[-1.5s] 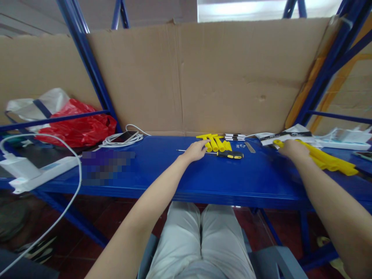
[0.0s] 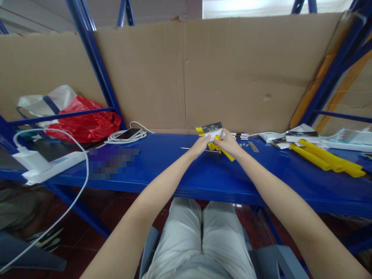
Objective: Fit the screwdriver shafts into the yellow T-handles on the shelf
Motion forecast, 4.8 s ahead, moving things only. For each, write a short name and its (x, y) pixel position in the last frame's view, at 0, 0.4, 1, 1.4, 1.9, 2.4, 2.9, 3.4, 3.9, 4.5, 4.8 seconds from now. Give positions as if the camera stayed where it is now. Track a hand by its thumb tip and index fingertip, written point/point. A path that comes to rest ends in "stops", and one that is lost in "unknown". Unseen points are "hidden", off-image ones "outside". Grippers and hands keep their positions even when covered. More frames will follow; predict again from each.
yellow T-shaped handle: (223, 148) (213, 141) (197, 138) (194, 137) (193, 138) (188, 140) (194, 143) (195, 144) stops
black and white card sleeve: (213, 130) (206, 131) (202, 135) (203, 136) (203, 137) (217, 131) (238, 127) (235, 132) stops
left hand: (213, 131)/(217, 132) (195, 124)/(200, 125) (187, 128)/(188, 126) (190, 133)/(186, 127) (190, 130)/(186, 126) (189, 133)/(185, 131) (196, 137)/(194, 133) (199, 137)/(197, 132) (200, 137)/(197, 132) (200, 138)/(198, 133) (200, 139)/(202, 136)
right hand: (214, 140)/(215, 132) (214, 133)/(215, 135) (210, 131)/(217, 138) (209, 132)/(217, 139) (210, 132)/(216, 139) (224, 129)/(228, 127) (246, 127)/(247, 126) (241, 131)/(242, 129) (240, 134)/(241, 131) (247, 131)/(248, 126) (248, 125)/(248, 121)

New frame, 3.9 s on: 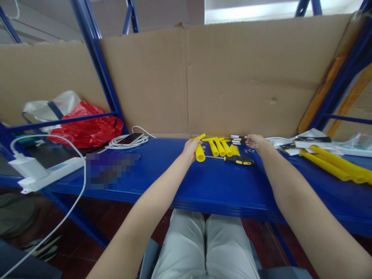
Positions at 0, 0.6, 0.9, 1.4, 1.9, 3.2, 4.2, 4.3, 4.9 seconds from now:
yellow T-shaped handle: (199, 150) (199, 151) (199, 152) (195, 155) (191, 153) stops
black and yellow screwdriver: (227, 159) (227, 159) (227, 159) (228, 157) (240, 145) (244, 143) stops
left hand: (203, 143)/(200, 137) (204, 143)/(201, 138) (203, 144)/(206, 141) (202, 145)/(205, 144) (196, 142)/(201, 143) stops
right hand: (245, 139)/(247, 136) (252, 136)/(254, 131) (254, 129)/(254, 125) (237, 162)/(234, 156) (250, 146)/(245, 140) (256, 144)/(252, 141) stops

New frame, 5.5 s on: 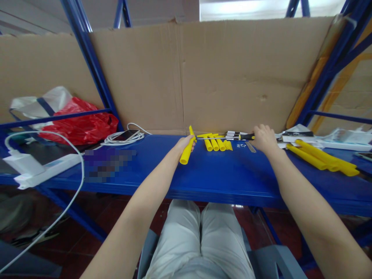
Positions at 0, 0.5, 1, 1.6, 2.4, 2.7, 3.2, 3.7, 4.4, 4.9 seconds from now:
right hand: (249, 137)/(250, 133) (249, 138)/(248, 134) (245, 141)/(247, 136) (245, 144)/(248, 137) (246, 144)/(244, 141) (247, 143)/(247, 138) stops

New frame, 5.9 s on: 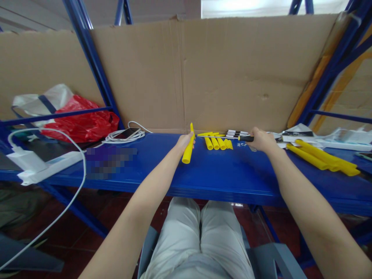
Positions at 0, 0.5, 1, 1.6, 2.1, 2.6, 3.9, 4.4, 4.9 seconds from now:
right hand: (246, 141)/(248, 135) (246, 140)/(247, 137) (245, 141)/(245, 138) (247, 140)/(247, 136) (248, 142)/(248, 137) (248, 142)/(246, 138) (249, 143)/(248, 139) (248, 145)/(247, 143) (248, 144)/(247, 143)

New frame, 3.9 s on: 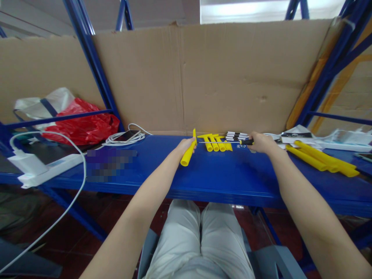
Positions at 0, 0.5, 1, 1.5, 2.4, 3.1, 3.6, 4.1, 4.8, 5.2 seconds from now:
yellow T-shaped handle: (189, 153) (189, 152) (189, 152) (189, 153) (189, 153) (190, 152) (194, 154) (202, 158) stops
black and yellow screwdriver: (241, 143) (240, 144) (241, 143) (241, 142) (241, 142) (234, 148) (211, 155) stops
left hand: (195, 138)/(198, 142) (194, 138)/(198, 142) (195, 138)/(198, 142) (195, 139)/(198, 143) (196, 139)/(199, 143) (195, 136)/(199, 141) (203, 136)/(206, 143) (215, 140)/(214, 148) stops
right hand: (248, 145)/(247, 141) (248, 146)/(246, 145) (248, 146)/(247, 145) (247, 146)/(246, 145) (248, 143)/(247, 140) (241, 149)/(240, 146) (217, 158)/(216, 155) (215, 146)/(214, 146) (218, 145)/(216, 148) (222, 143)/(219, 145)

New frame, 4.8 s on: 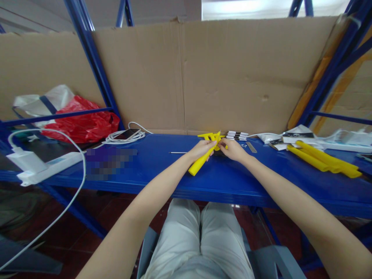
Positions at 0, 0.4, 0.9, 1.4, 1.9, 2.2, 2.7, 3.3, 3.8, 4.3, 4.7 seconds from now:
yellow T-shaped handle: (203, 158) (203, 158) (201, 157) (201, 157) (202, 155) (214, 149) (238, 148) (214, 145) (189, 150) stops
left hand: (217, 141)/(217, 147) (215, 140)/(216, 146) (212, 136)/(213, 144) (211, 137)/(214, 143) (212, 136)/(216, 142) (224, 133)/(229, 139) (240, 137)/(247, 140) (221, 138)/(223, 134) (194, 142)/(196, 134) (195, 148)/(198, 135) (195, 148)/(199, 137)
right hand: (219, 144)/(217, 147) (223, 142)/(220, 145) (247, 146)/(246, 148) (247, 146)/(246, 147) (248, 147)/(246, 147) (248, 147)/(246, 147) (248, 143)/(247, 145) (246, 148)/(240, 150) (246, 149)/(239, 150) (247, 150)/(238, 147) (237, 146)/(234, 149)

